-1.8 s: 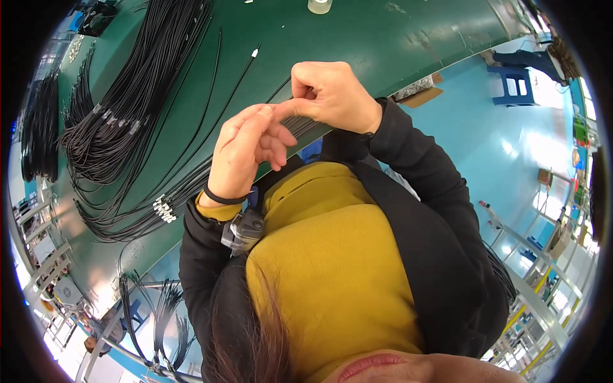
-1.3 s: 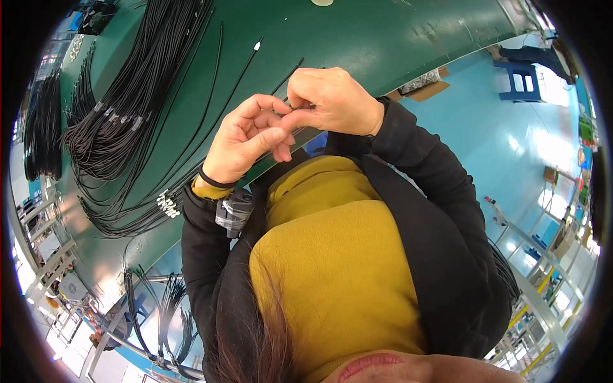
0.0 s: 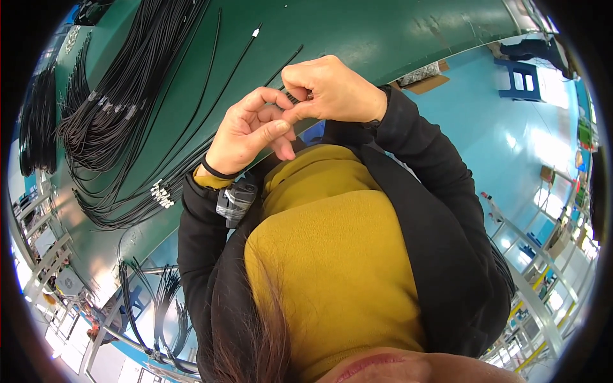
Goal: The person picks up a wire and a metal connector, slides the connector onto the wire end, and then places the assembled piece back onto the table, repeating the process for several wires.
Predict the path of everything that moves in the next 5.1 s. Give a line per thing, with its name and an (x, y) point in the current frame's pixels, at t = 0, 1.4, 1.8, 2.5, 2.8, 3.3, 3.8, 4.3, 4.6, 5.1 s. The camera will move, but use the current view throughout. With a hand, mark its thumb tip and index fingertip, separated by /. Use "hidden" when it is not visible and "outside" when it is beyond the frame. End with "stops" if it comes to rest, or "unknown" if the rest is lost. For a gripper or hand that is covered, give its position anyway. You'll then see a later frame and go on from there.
left hand: (285, 121)/(289, 109) (280, 127)/(286, 113) (281, 127)/(284, 111) (279, 128)/(281, 116) (279, 129)/(277, 122) (280, 128)/(276, 123) (273, 116)/(272, 110) stops
right hand: (289, 117)/(314, 94) (282, 125)/(306, 99) (282, 125)/(306, 99) (281, 127)/(309, 98) (280, 127)/(308, 98) (281, 124)/(314, 94) (275, 112)/(308, 90) stops

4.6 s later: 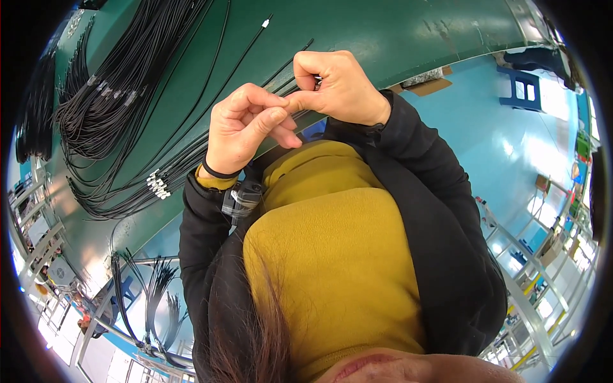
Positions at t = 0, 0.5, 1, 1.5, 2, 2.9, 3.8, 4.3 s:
black wire: (199, 121) (199, 121) (199, 121) (199, 121) (199, 121) (199, 121) (199, 121) (187, 110)
handful of metal connectors: (317, 81) hidden hidden hidden hidden hidden hidden (330, 38)
left hand: (279, 111)/(282, 106) (281, 106)/(281, 105) (279, 104)/(284, 102) (277, 105)/(284, 102) (279, 115)/(287, 103) (283, 122)/(288, 108) (261, 70)/(264, 60) (273, 31)/(269, 27)
right hand: (281, 107)/(318, 85) (284, 104)/(319, 87) (285, 101)/(322, 86) (283, 102)/(322, 86) (286, 112)/(315, 89) (287, 121)/(316, 96) (301, 49)/(321, 52) (317, 14)/(309, 22)

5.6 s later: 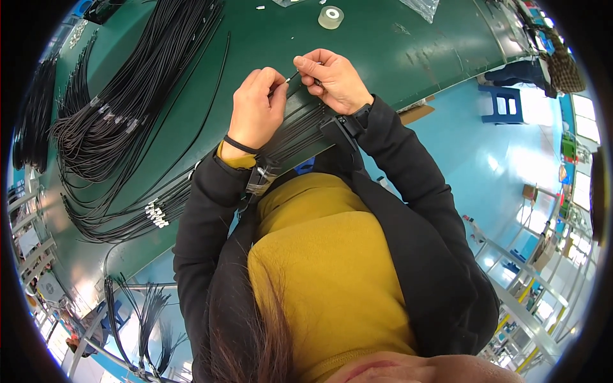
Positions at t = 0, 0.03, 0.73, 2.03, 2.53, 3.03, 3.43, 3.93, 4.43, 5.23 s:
black wire: (196, 164) (196, 164) (196, 166) (221, 152) stops
handful of metal connectors: (318, 82) (318, 83) (323, 87) (327, 125) (325, 123) (326, 123) hidden hidden hidden (329, 134)
left hand: (283, 87)/(279, 85) (283, 87)/(279, 85) (284, 88)/(283, 87) (336, 108)/(342, 99) (343, 114)/(350, 112) (354, 117)/(356, 113) (351, 112)/(354, 110) (352, 120)/(354, 117) (353, 120)/(350, 117) (340, 101)/(347, 101)
right hand: (298, 59)/(301, 64) (298, 58)/(302, 63) (299, 62)/(306, 71) (372, 97)/(318, 132) (345, 106)/(286, 103) (363, 109)/(299, 105) (344, 130)/(300, 114) (366, 117)/(312, 129) (367, 107)/(313, 130) (380, 96)/(324, 138)

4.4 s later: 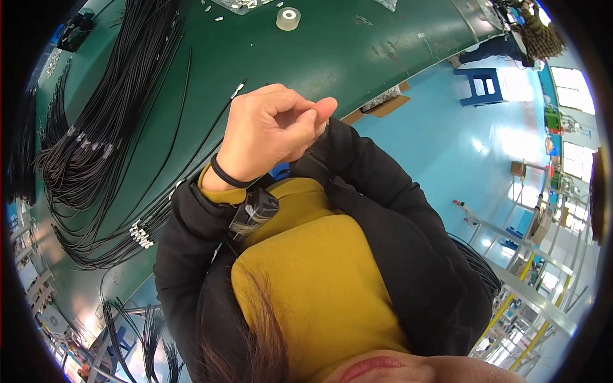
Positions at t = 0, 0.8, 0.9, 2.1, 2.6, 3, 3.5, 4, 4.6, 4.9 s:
black wire: (187, 167) (187, 167) (187, 167) (187, 167) (187, 167) (187, 167) (187, 167) (187, 157) (171, 184) (143, 193)
small metal connector: (235, 94) (235, 94) (235, 94) (235, 94) (235, 94) (235, 94) (235, 93) (234, 92) (251, 93) hidden
handful of metal connectors: hidden (292, 135) (293, 136) hidden hidden hidden (284, 148) hidden hidden hidden
left hand: (311, 117)/(309, 114) (297, 100)/(306, 99) (298, 100)/(306, 100) (302, 111)/(305, 117) (300, 110)/(301, 107) (295, 121)/(297, 117) (276, 97)/(277, 92) (230, 97)/(225, 93) (250, 98)/(246, 94) (187, 153)/(183, 154)
right hand: (326, 102)/(277, 133) (340, 89)/(288, 140) (342, 88)/(289, 141) (328, 100)/(284, 146) (286, 86)/(270, 134) (321, 104)/(282, 154) (305, 129)/(293, 161) (278, 65)/(276, 73) (259, 78)/(262, 79) (274, 64)/(276, 69)

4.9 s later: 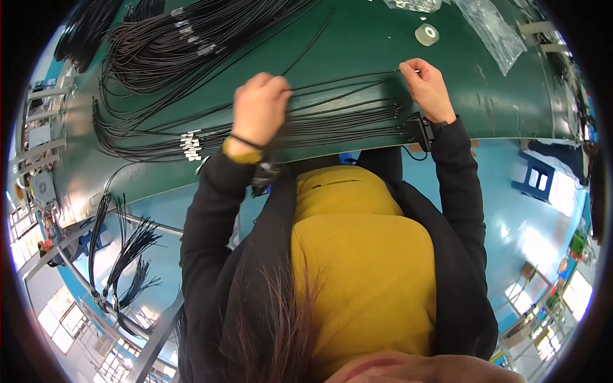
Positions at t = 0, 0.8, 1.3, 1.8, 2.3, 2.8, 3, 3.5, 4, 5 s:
black wire: (222, 105) (325, 103) hidden hidden hidden hidden hidden hidden hidden hidden
black wire: (300, 57) (316, 36) (287, 97) (279, 103) (276, 105) (277, 106) (279, 107) stops
small metal connector: hidden hidden hidden hidden hidden hidden (382, 67) (390, 76) (390, 73) (378, 79)
handful of metal connectors: hidden (413, 96) (405, 84) (405, 85) (402, 88) (398, 90) (397, 91) (407, 99) (404, 89) hidden
left hand: (288, 94)/(284, 92) (308, 43)/(300, 35) (368, 74)/(364, 72) (369, 79)/(363, 76) (367, 82)/(363, 79) (367, 81)/(363, 78) (372, 75)/(374, 66) (383, 80)/(384, 75) (379, 79)/(379, 75) (376, 81)/(369, 78)
right hand: (403, 65)/(400, 70) (410, 76)/(399, 79) (405, 57)/(397, 65) (403, 58)/(399, 66) (396, 59)/(392, 66) (382, 64)/(382, 68) (398, 66)/(389, 70) (406, 70)/(399, 74) (392, 71)/(390, 75) (385, 70)/(385, 77)

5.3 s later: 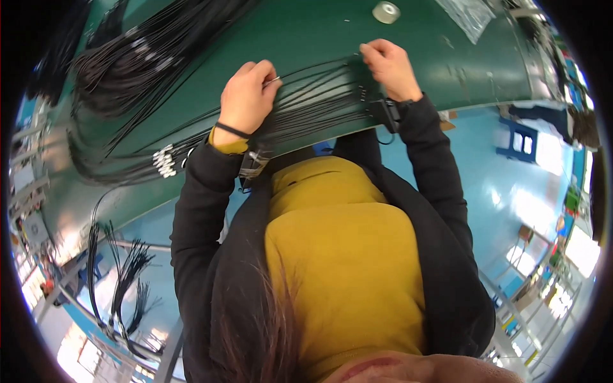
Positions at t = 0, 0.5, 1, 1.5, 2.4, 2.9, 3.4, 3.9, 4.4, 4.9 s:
black wire: (213, 112) (207, 112) (278, 105) hidden hidden hidden hidden hidden hidden hidden
handful of metal connectors: hidden hidden hidden (401, 65) (394, 68) (380, 67) (376, 59) (362, 64) (359, 65) (361, 38)
small bunch of black wires: hidden hidden (185, 79) (199, 86) (190, 112) (231, 88) (237, 81) stops
black wire: hidden hidden hidden hidden hidden hidden (230, 102) (243, 99) (243, 100) (235, 105)
left hand: (280, 83)/(272, 80) (165, 140)/(162, 137) (226, 48)/(219, 40) (249, 29)/(241, 16) (249, 82)/(242, 73) (311, 48)/(311, 44) (316, 50)/(316, 45) (330, 57)/(335, 53) (331, 62)/(335, 58) (319, 54)/(324, 49)
right hand: (362, 47)/(362, 54) (361, 40)/(369, 46) (372, 63)/(377, 71) (388, 48)/(380, 39) (381, 45)/(373, 41) (368, 44)/(360, 42) (365, 38)/(358, 37) (352, 40)/(347, 42) (350, 42)/(343, 43) (370, 28)/(353, 29)

